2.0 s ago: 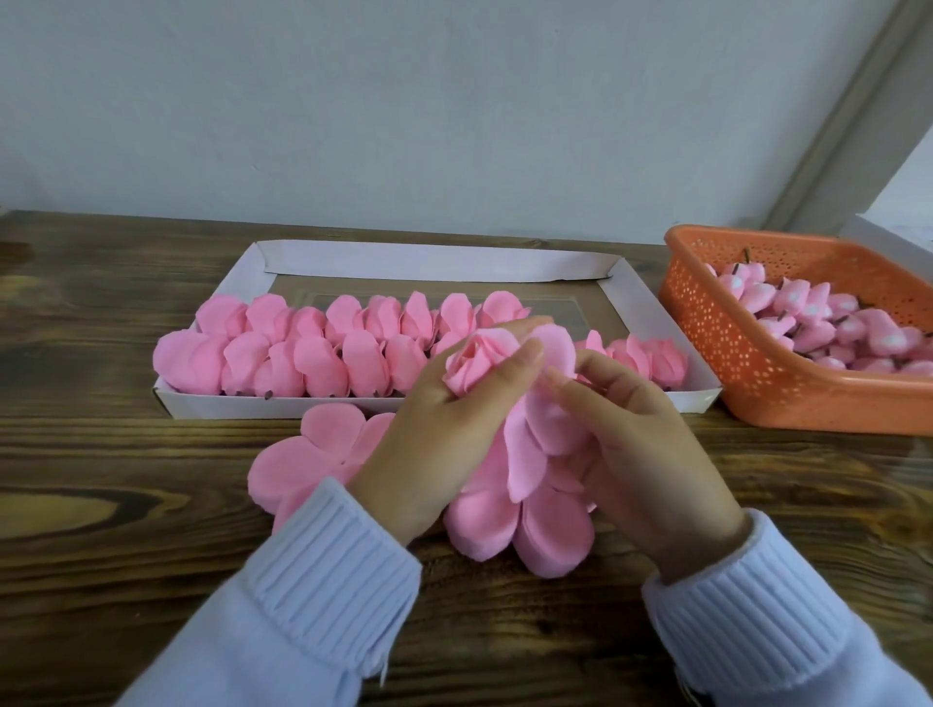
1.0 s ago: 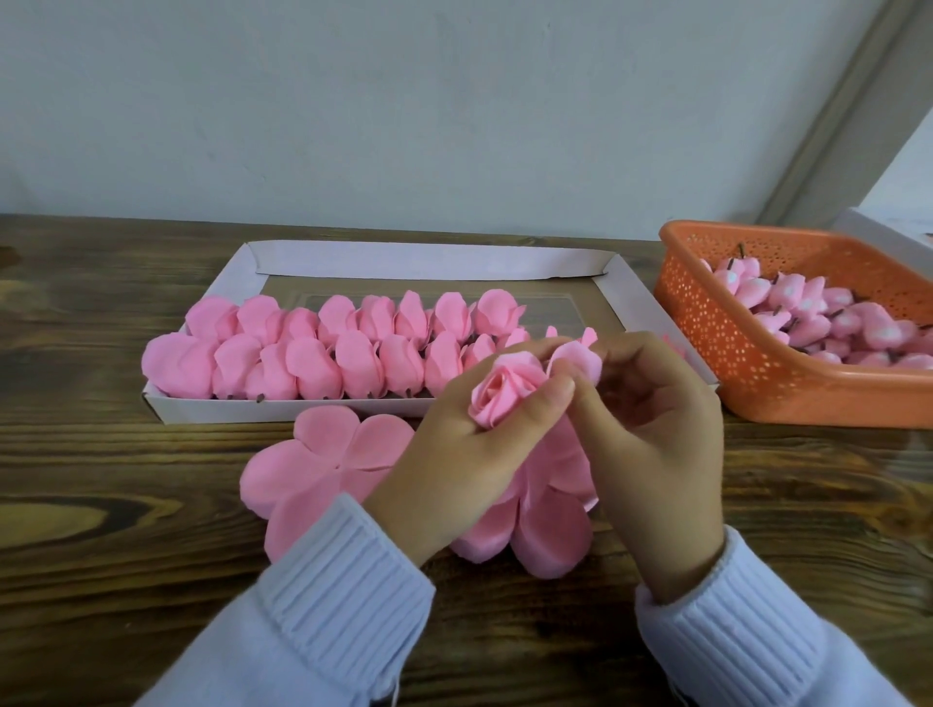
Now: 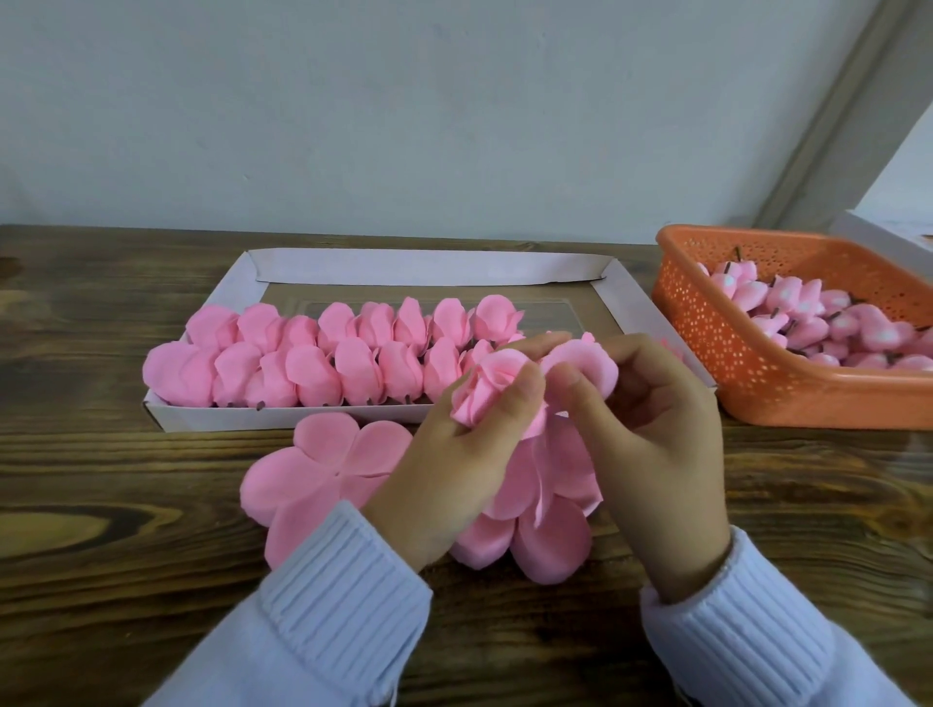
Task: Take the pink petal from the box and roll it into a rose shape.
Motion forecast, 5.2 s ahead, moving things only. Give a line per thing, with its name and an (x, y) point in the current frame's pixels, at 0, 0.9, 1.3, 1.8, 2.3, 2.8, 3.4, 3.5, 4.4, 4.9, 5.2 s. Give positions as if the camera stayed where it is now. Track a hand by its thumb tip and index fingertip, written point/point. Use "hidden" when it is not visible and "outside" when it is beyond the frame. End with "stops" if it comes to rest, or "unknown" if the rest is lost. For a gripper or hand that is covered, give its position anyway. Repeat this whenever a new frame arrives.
pink foam rose: (499, 388) (481, 383) (481, 383) (503, 388) (506, 405) (471, 380) (477, 380) (471, 376) (488, 393) (471, 384) (497, 384)
left hand: (547, 368)/(594, 344) (532, 349)/(560, 384) (504, 339)/(553, 390) (585, 425)/(605, 370) (599, 457)/(615, 386) (529, 366)/(554, 336) (548, 372)/(556, 351) (533, 363)/(545, 356) (557, 387)/(576, 383) (528, 364)/(555, 395) (594, 400)/(584, 392)
right hand: (555, 372)/(564, 379) (562, 379)/(567, 344) (516, 416)/(544, 376) (512, 421)/(512, 360) (527, 422)/(495, 381) (519, 395)/(514, 381) (553, 376)/(560, 379) (550, 379)/(559, 382) (549, 375)/(549, 359) (510, 428)/(523, 382) (517, 417)/(518, 367)

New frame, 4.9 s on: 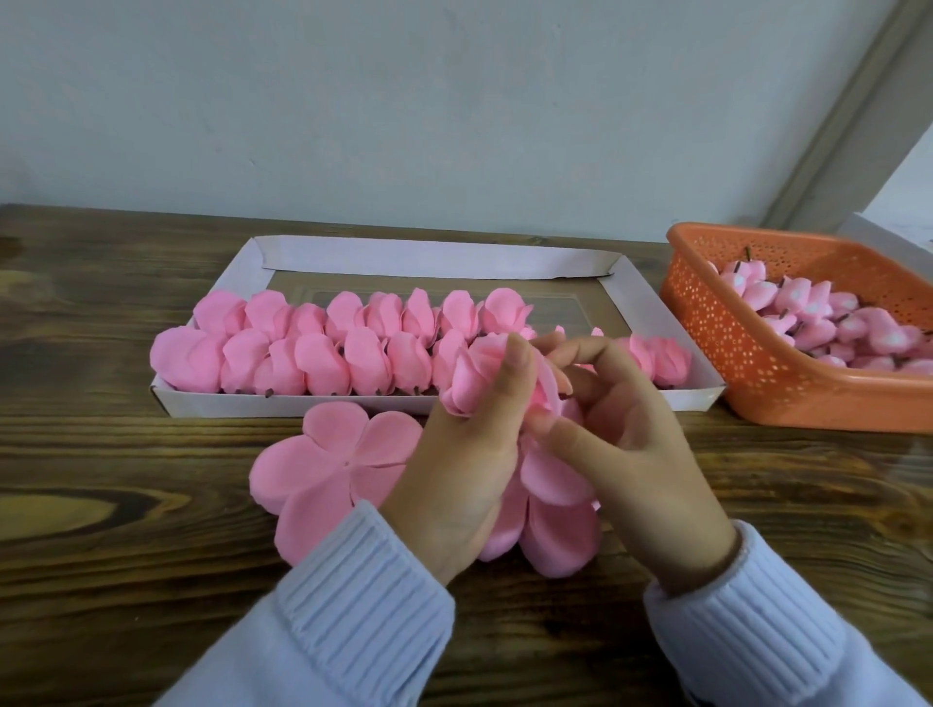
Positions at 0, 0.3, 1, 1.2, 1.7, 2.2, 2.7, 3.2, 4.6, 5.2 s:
pink foam rose: (488, 376) (514, 376) (511, 392) (495, 380) (498, 380) (508, 383) (502, 380) (515, 392) (520, 392) (521, 383)
left hand: (554, 355)/(573, 389) (617, 394)/(602, 386) (598, 394)/(612, 384) (575, 364)/(598, 339) (577, 362)/(608, 358) (588, 378)/(600, 396) (606, 374)/(606, 373) (600, 408)/(627, 383) (617, 403)/(628, 393) (608, 440)/(572, 349)
right hand: (525, 421)/(538, 375) (534, 410)/(534, 360) (540, 401)/(511, 370) (573, 370)/(532, 370) (559, 382)/(587, 356) (586, 366)/(600, 345) (536, 403)/(528, 362) (543, 406)/(495, 374) (598, 364)/(608, 382) (622, 360)/(596, 356)

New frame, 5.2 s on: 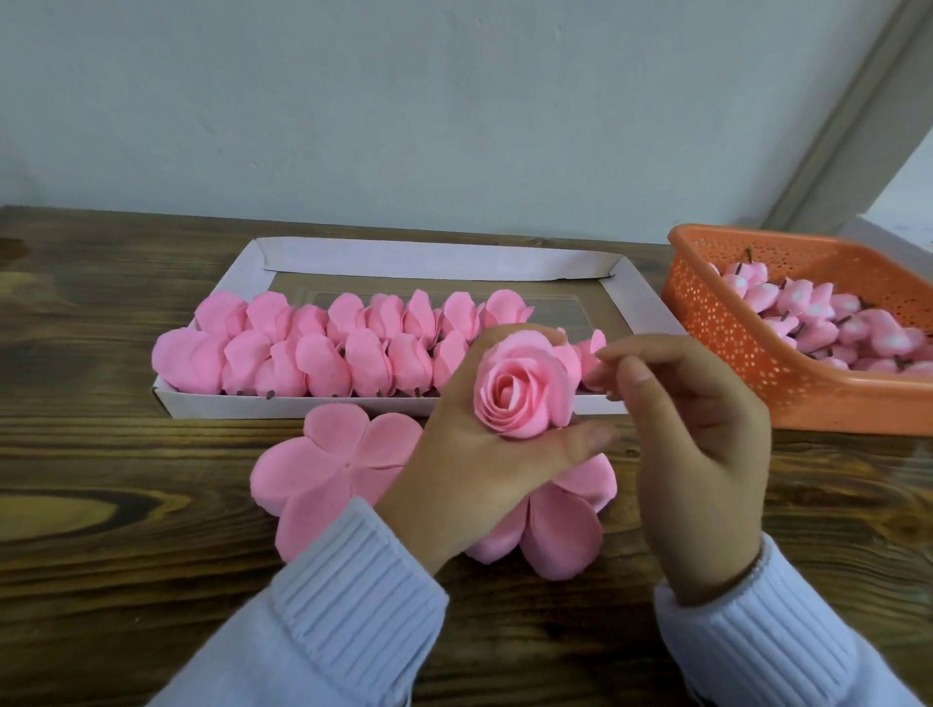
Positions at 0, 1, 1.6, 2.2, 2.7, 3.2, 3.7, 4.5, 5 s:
pink foam rose: (522, 385) (501, 380) (504, 383) (516, 403) (507, 407) (503, 402) (497, 402) (486, 396) (506, 415)
left hand: (609, 442)/(573, 351) (596, 380)/(578, 387) (593, 388)/(579, 382) (631, 412)/(610, 409) (625, 394)/(589, 431) (604, 370)/(598, 420) (597, 371)/(586, 431) (553, 347)/(571, 410) (529, 350)/(578, 352)
right hand: (623, 362)/(596, 358) (530, 396)/(511, 430) (537, 409)/(477, 389) (544, 411)/(498, 423) (534, 392)/(496, 427) (517, 408)/(493, 432) (515, 411)/(457, 430) (502, 437)/(485, 404) (524, 434)/(492, 409)

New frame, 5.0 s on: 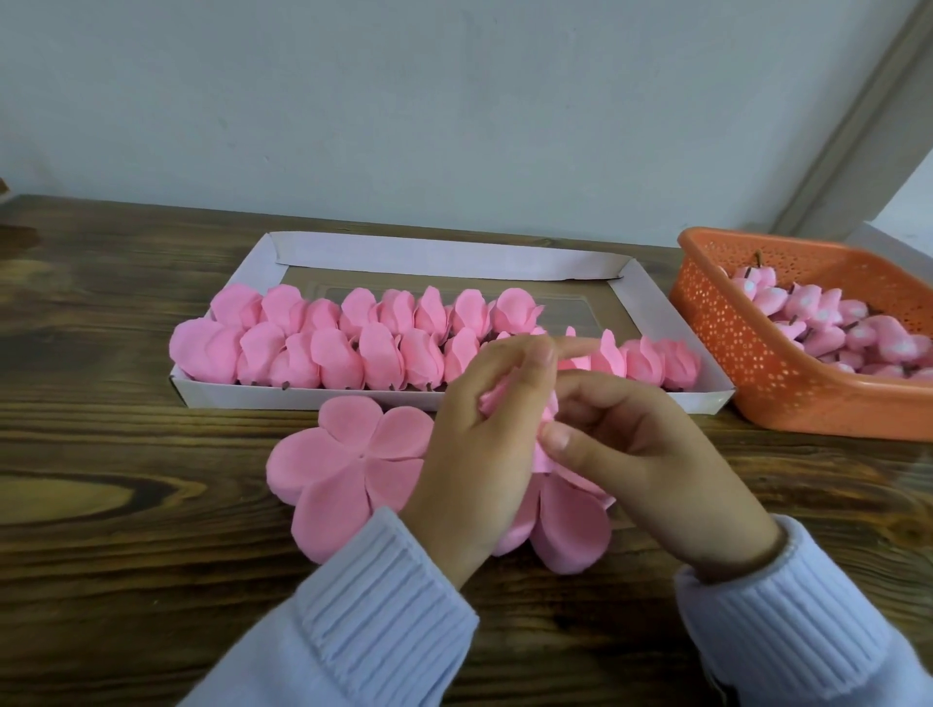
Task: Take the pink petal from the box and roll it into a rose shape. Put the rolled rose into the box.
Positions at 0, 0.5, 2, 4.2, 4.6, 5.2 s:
pink foam rose: (522, 408) (559, 267) (510, 315) (556, 315) stops
left hand: (547, 345)/(594, 348) (463, 325)/(511, 328) (495, 360)/(510, 359) unknown
right hand: (540, 427)/(508, 403) (552, 278)/(542, 287) (508, 301)/(509, 304) unknown

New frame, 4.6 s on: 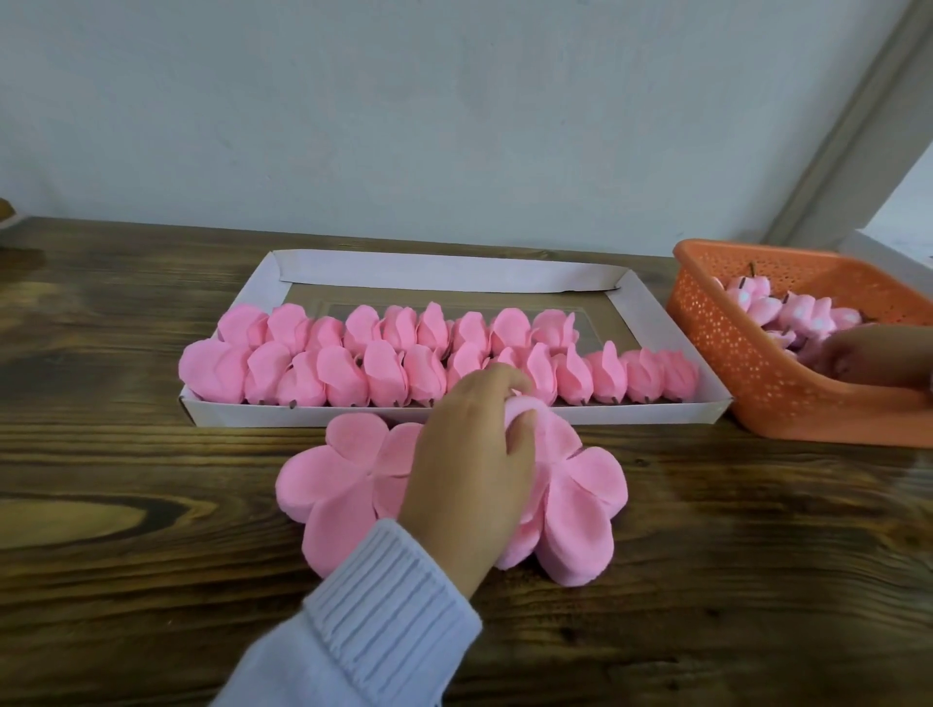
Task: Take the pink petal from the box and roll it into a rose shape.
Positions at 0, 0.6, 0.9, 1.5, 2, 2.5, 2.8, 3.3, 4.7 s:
pink five-lobed petal sheet: hidden (546, 429) (544, 424) (538, 414) (546, 420) (532, 418) (528, 419) (532, 430) (582, 450)
pink rose bud with stem: hidden (863, 226) (711, 271) (653, 344) (605, 375) (695, 343) (638, 385) (573, 414) (558, 401)

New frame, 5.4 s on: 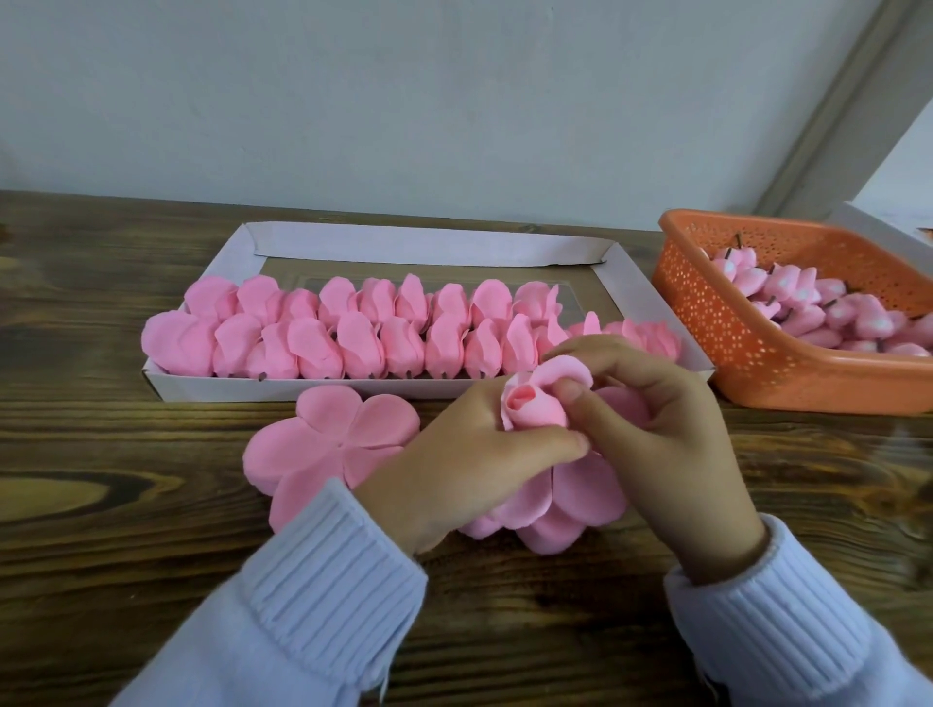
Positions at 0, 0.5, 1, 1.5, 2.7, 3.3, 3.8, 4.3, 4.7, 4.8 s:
pink five-lobed petal sheet: (570, 455) (553, 413) (562, 428) (557, 441) (574, 385) (520, 403) (556, 407) (554, 412) (553, 391) (557, 393)
pink rose bud with stem: (534, 407) (505, 370) (542, 394) (511, 402) (516, 404) (487, 381) (530, 385) (508, 391) (493, 376) (497, 381)
left hand: (579, 440)/(600, 420) (569, 355)/(595, 325) (643, 454)/(605, 326) (598, 371)/(594, 326) (600, 390)/(606, 402) (581, 353)/(580, 366) (641, 418)/(610, 378) (599, 394)/(631, 387) (578, 367)/(572, 326) (583, 371)/(577, 329)
right hand: (550, 387)/(535, 382) (557, 387)/(567, 312) (568, 378)/(521, 319) (545, 370)/(511, 352) (567, 380)/(573, 367) (539, 403)/(567, 341) (553, 392)/(509, 357) (548, 397)/(507, 371) (574, 377)/(541, 361) (572, 377)/(557, 371)

